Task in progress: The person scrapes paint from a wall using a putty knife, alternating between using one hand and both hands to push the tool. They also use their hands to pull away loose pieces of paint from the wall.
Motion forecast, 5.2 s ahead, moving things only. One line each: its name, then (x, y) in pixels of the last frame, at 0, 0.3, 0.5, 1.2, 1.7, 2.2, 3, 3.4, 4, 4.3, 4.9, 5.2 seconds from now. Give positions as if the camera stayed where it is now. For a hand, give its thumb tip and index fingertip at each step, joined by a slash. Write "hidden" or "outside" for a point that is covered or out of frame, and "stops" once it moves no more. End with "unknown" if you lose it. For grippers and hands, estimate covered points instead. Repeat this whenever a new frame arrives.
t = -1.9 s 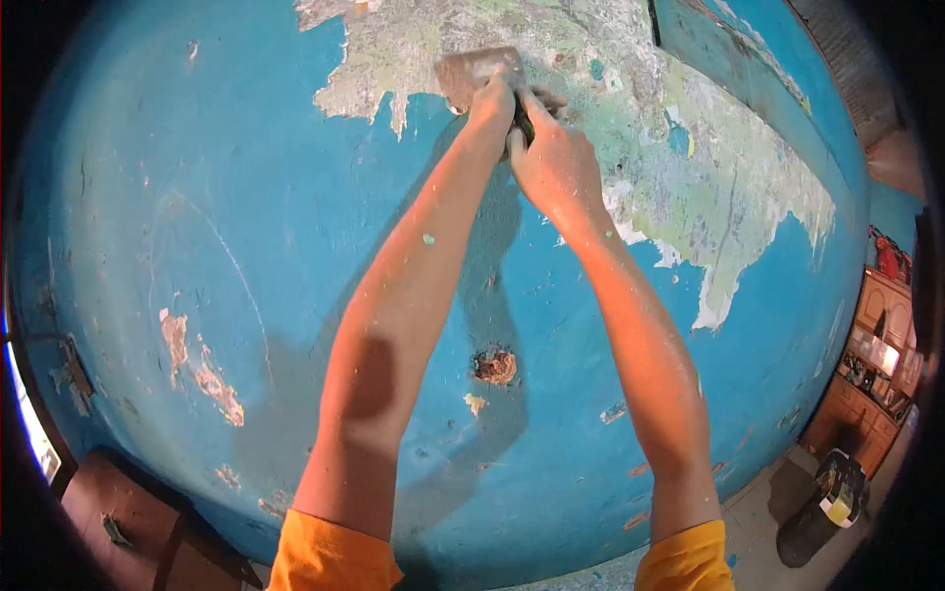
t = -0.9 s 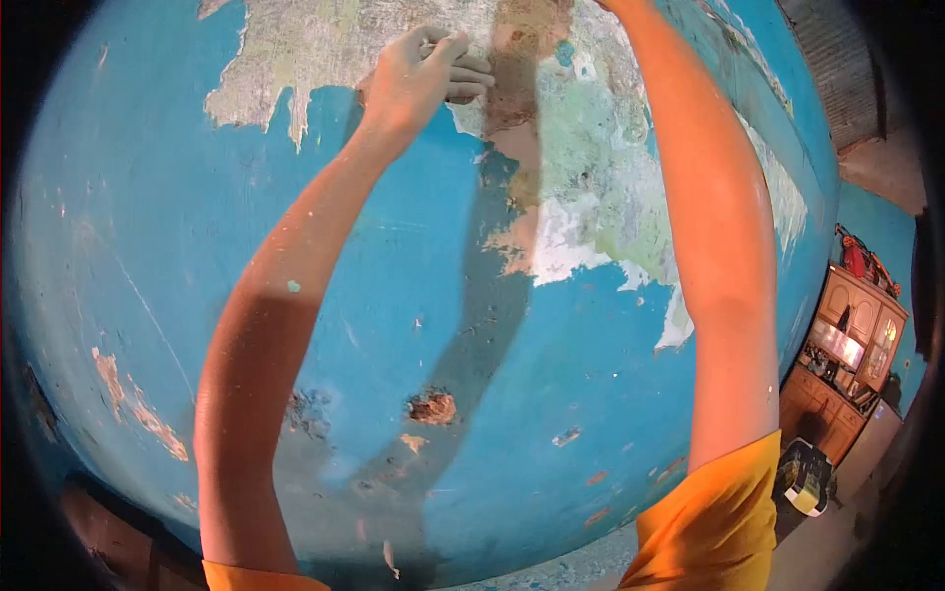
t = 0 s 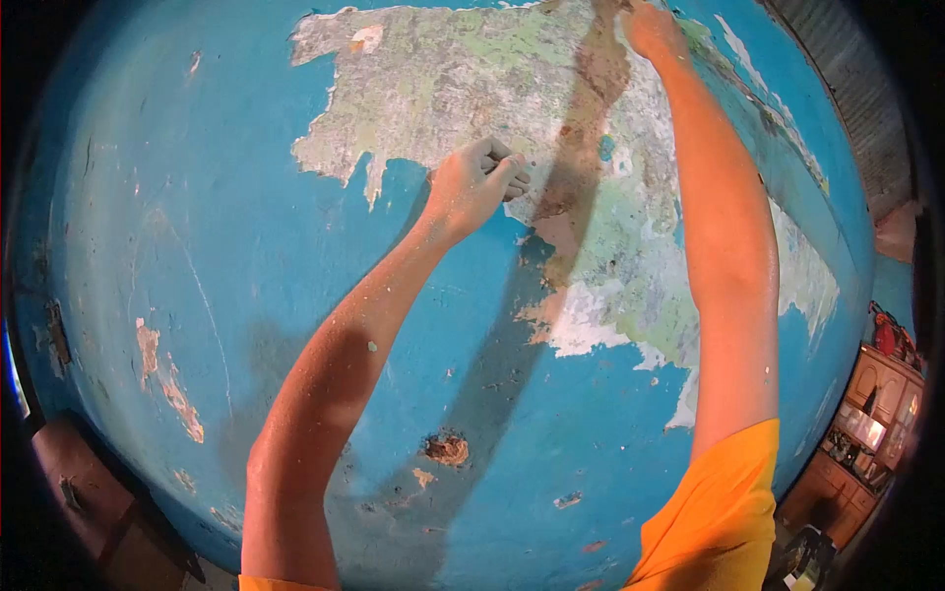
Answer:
metal putty knife: (628, 7) (609, 3) (597, 17) (540, 86) (629, 147) (737, 254) (746, 276) (730, 257) (591, 72) (532, 47) (557, 37) (568, 33)
left hand: (518, 152)/(518, 164) (515, 151)/(512, 163) (529, 104)/(528, 127) (540, 52)/(547, 66) (640, 107)/(640, 120) (743, 251)/(722, 254) (751, 272)/(735, 284) (735, 248)/(722, 261) (606, 66)/(612, 74) (554, 16)/(561, 26) unknown
right hand: (633, 12)/(635, 5) (613, 7)/outside (577, 17)/(579, 9) (547, 65)/(550, 51) (651, 194)/(648, 187) (743, 298)/(743, 270) (756, 319)/(759, 289) (750, 303)/(752, 270) (628, 112)/(624, 103) (564, 50)/(570, 48) unknown

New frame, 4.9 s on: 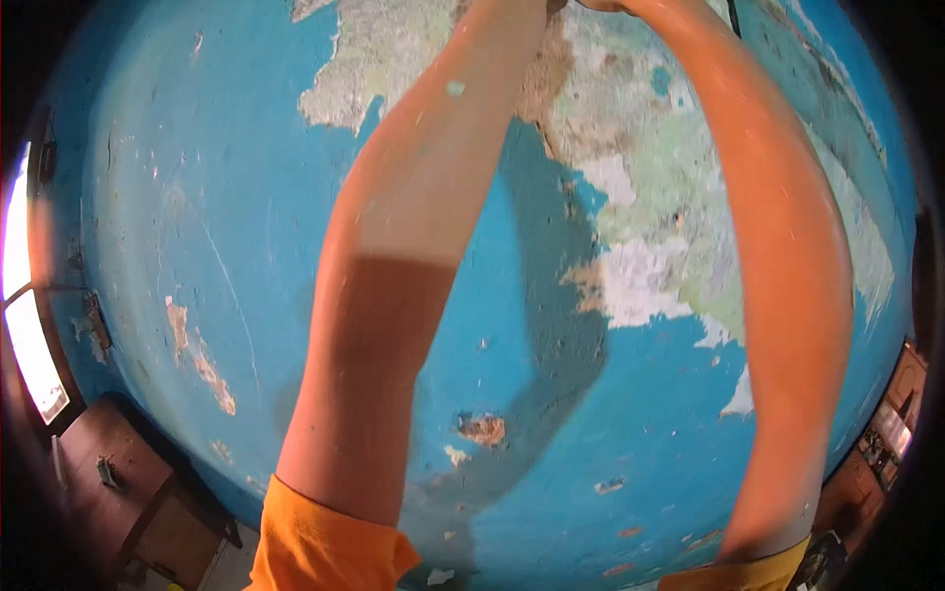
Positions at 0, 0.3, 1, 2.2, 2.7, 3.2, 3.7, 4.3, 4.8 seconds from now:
metal putty knife: outside outside outside outside (354, 45) (360, 80) (324, 77) outside (263, 51)

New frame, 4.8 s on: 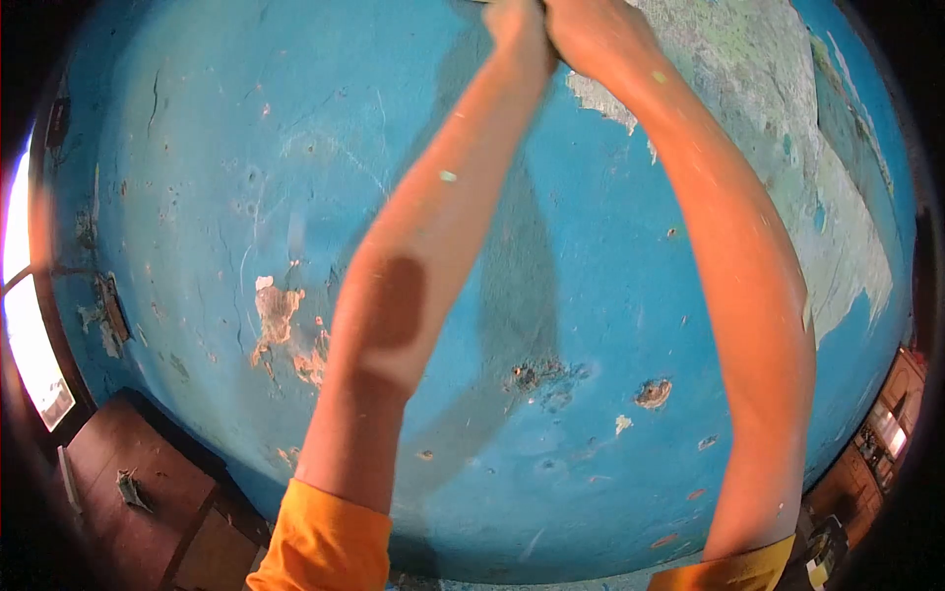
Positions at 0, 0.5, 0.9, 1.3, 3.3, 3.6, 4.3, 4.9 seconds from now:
metal putty knife: (540, 9) (605, 6) (626, 18) (643, 29) (574, 2) (576, 4) (580, 7) (579, 20)
left hand: outside outside outside outside/(628, 12) outside unknown
right hand: (576, 7)/outside (657, 40)/(635, 19) outside (644, 54)/(644, 51) (608, 30)/(590, 2) unknown

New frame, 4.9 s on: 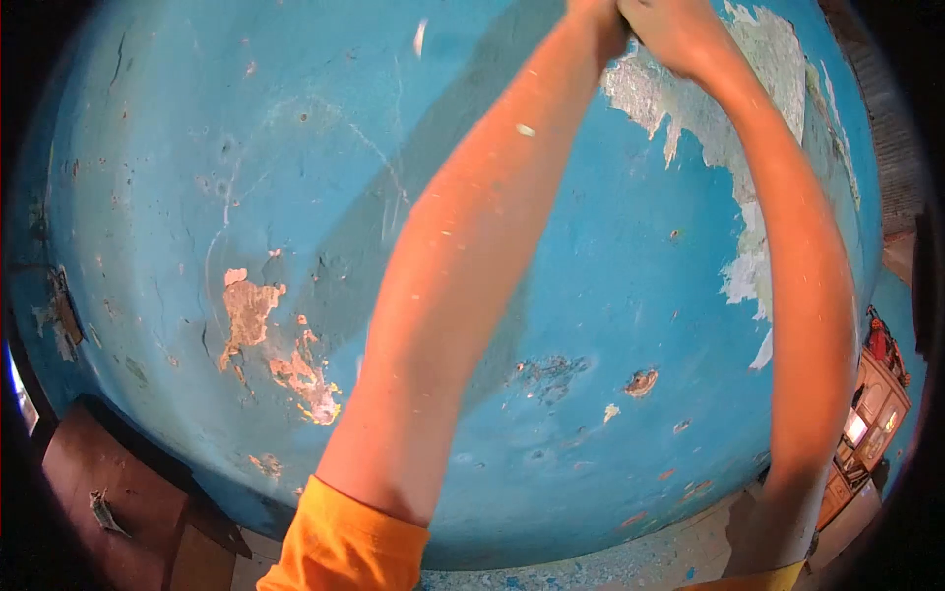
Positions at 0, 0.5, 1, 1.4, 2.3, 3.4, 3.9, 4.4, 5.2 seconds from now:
metal putty knife: (620, 21) outside outside outside outside hidden outside outside (596, 36)
left hand: outside outside outside outside/(589, 9) (588, 76)/(593, 40) (551, 101)/(556, 73) (546, 96)/(549, 71) (554, 106)/(557, 77) (668, 96)/(675, 75)
right hand: outside outside outside (636, 7)/outside outside outside outside outside (659, 96)/(682, 86)

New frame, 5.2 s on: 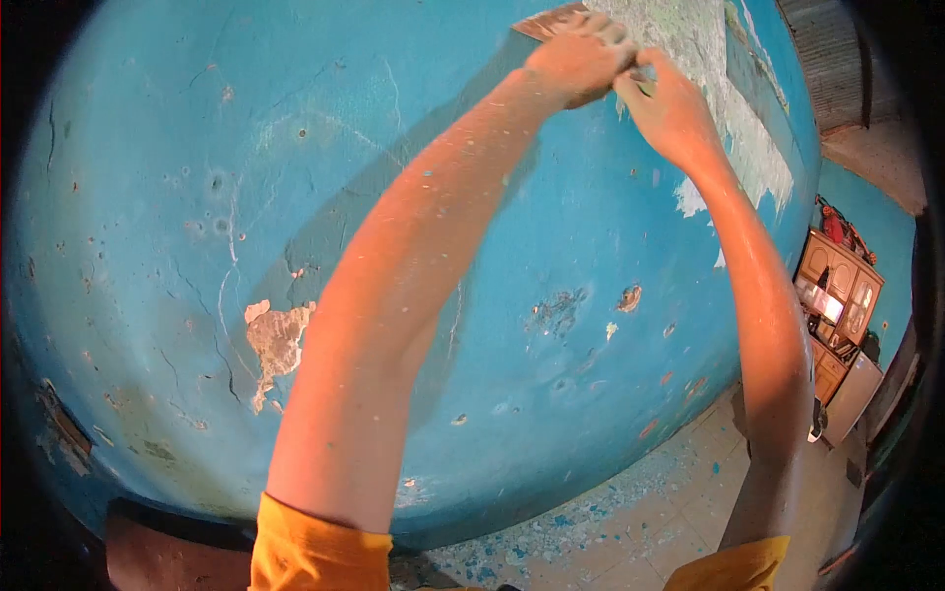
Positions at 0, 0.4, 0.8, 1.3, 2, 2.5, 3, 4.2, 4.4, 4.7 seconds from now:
metal putty knife: (561, 25) (598, 61) (627, 67) (615, 73) (538, 42) hidden hidden (527, 75) (560, 69) (583, 93)
left hand: (622, 69)/(626, 50) (651, 110)/(642, 99) (607, 78)/(589, 63) (646, 81)/(633, 87) (518, 37)/(496, 7) (496, 9)/outside (491, 26)/(482, 2) (506, 69)/(494, 49) (522, 71)/(509, 51) (563, 86)/(546, 69)
right hand: (625, 77)/(636, 62) (656, 113)/(661, 111) (625, 83)/(624, 76) (633, 100)/(639, 93) (576, 59)/(618, 40) (574, 64)/(618, 47) (570, 66)/(610, 49) (592, 98)/(606, 75) (574, 105)/(576, 74) (593, 100)/(588, 82)

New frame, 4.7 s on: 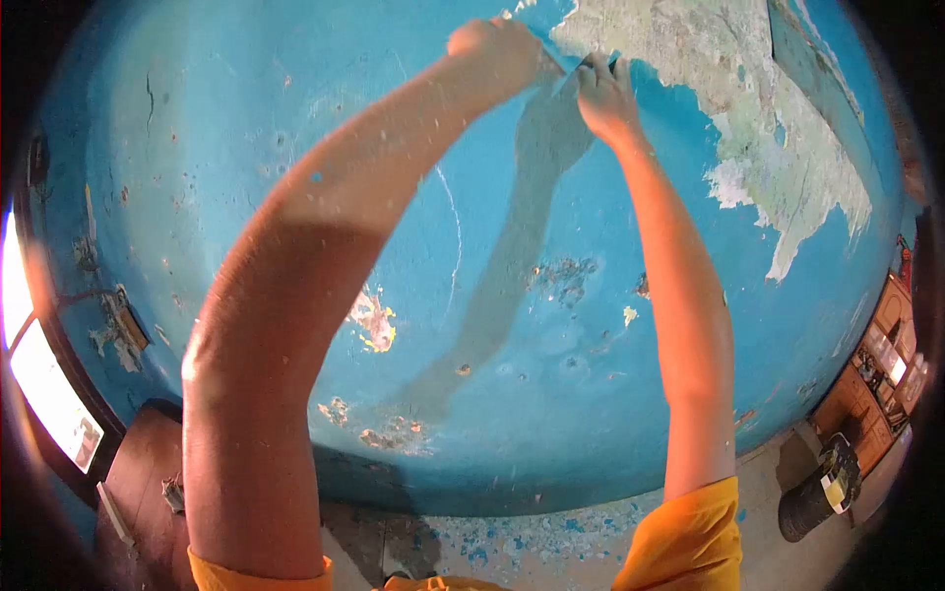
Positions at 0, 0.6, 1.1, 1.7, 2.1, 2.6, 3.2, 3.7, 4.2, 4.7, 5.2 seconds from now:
metal putty knife: (546, 62) (549, 21) hidden hidden hidden (585, 62) (585, 61) (571, 52) (616, 50) (595, 52) hidden
left hand: (520, 58)/(512, 46) (537, 55)/(536, 47) (534, 78)/(536, 53) (547, 35)/(549, 9) (581, 89)/(580, 76) (563, 59)/(557, 52) (552, 66)/(545, 59) (552, 68)/(546, 61) (584, 61)/(572, 42) (581, 74)/(562, 53) (617, 48)/(601, 34)
right hand: (576, 71)/(579, 56) (584, 83)/(594, 70) unknown

